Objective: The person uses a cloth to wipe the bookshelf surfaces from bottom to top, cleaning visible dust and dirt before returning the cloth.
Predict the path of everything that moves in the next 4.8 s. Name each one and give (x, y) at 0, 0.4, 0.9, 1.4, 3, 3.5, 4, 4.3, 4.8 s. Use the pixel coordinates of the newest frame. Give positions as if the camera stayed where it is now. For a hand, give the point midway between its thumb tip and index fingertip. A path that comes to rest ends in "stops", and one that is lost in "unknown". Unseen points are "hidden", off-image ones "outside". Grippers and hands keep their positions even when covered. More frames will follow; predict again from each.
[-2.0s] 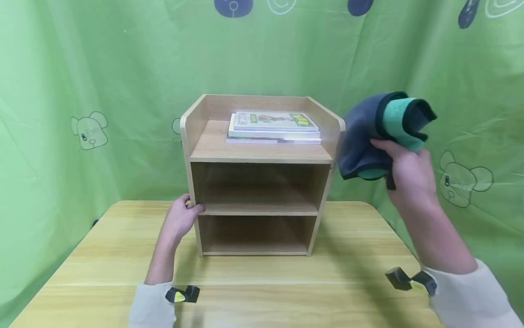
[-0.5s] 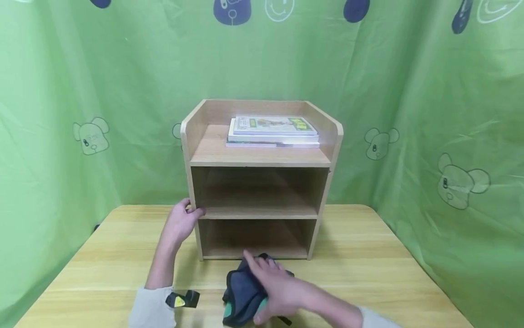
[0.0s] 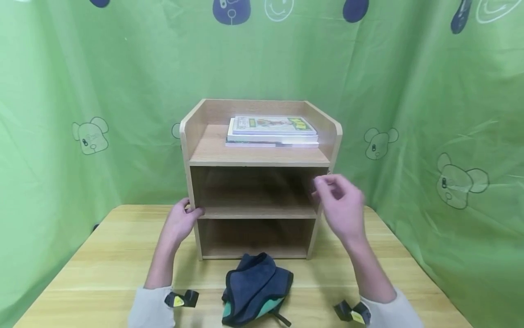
blue and green cloth: (256, 288) (256, 288) (256, 288) (256, 288) (258, 275) (231, 232) (169, 206) (186, 225) (190, 248)
left hand: (215, 203) (215, 204) (215, 205) (213, 207) (282, 274) (251, 210) (179, 185) (204, 205) (208, 227)
right hand: (325, 181) (334, 186) (327, 201) stops

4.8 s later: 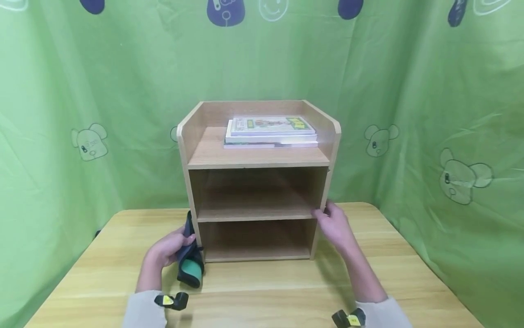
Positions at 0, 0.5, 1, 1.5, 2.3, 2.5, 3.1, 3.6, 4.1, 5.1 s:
blue and green cloth: (191, 251) (185, 226) (170, 163) (172, 164) (193, 251) (192, 251) (176, 184) (171, 154) (186, 227) (179, 260)
left hand: (209, 230) (202, 204) (185, 139) (187, 143) (209, 226) (208, 223) (192, 161) (184, 129) (203, 204) (197, 234)

